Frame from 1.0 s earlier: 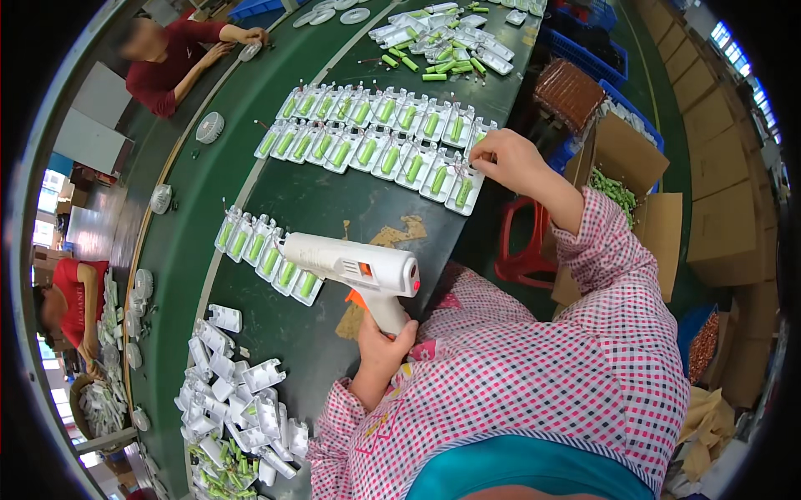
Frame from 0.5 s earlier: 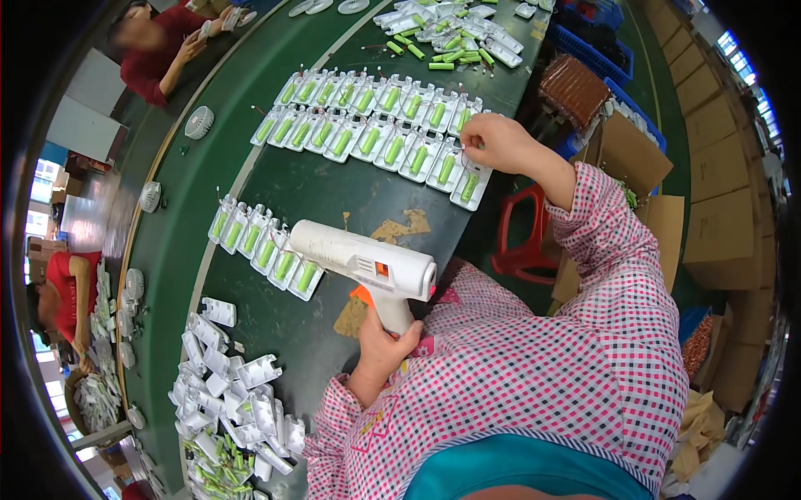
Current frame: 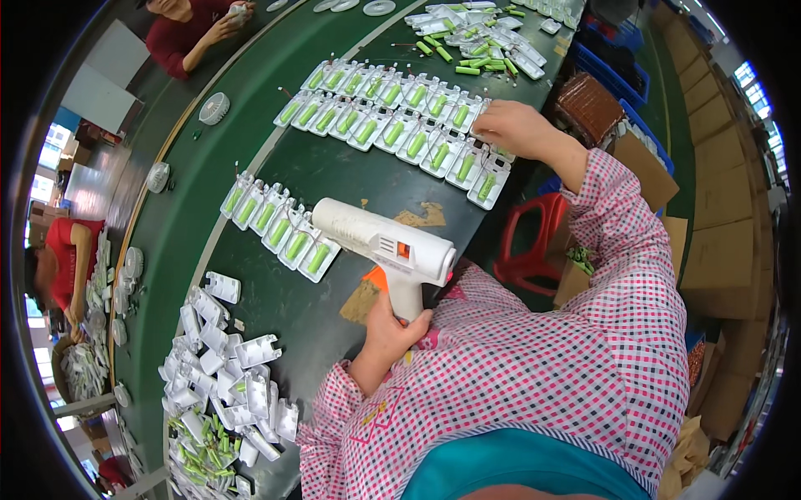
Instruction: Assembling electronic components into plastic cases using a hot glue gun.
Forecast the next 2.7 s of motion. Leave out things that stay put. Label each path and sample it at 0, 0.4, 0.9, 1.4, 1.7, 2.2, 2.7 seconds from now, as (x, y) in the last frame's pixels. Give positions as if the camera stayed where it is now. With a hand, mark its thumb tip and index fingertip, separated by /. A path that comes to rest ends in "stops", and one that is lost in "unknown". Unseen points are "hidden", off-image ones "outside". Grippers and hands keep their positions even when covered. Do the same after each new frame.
white hot glue gun with orange trigger: (390, 246) (386, 248) (453, 204) (494, 165) (491, 160) (474, 167) (477, 166)
white plastic case with green battery: (234, 197) (234, 197) (234, 197) (234, 197) (231, 192) (281, 134) (268, 142)
white plastic case with green battery: (248, 207) (248, 207) (248, 207) (248, 207) (246, 199) (296, 146) (284, 151)
white plastic case with green battery: (265, 215) (265, 215) (265, 215) (265, 215) (265, 204) (310, 157) (304, 156)
white plastic case with green battery: (279, 231) (279, 231) (279, 231) (302, 185) (309, 178) (309, 178) (316, 176)
white plastic case with green battery: (297, 245) (297, 245) (297, 245) (319, 201) (322, 196) (322, 196) (334, 190)
white plastic case with green battery: (319, 259) (319, 259) (319, 259) (336, 217) (340, 211) (340, 211) (354, 201)
left hand: (428, 314)/(406, 287) (430, 313)/(409, 284) (376, 299)/(333, 257) (360, 226)/(312, 178) (248, 199)/(222, 194) (265, 134)/(263, 136) (385, 225)/(344, 178)
right hand: (486, 136)/(482, 131) (477, 265)/(461, 251) (448, 266)/(411, 221) (488, 217)/(453, 178) (490, 216)/(456, 178) (474, 233)/(439, 193) (474, 224)/(443, 187)

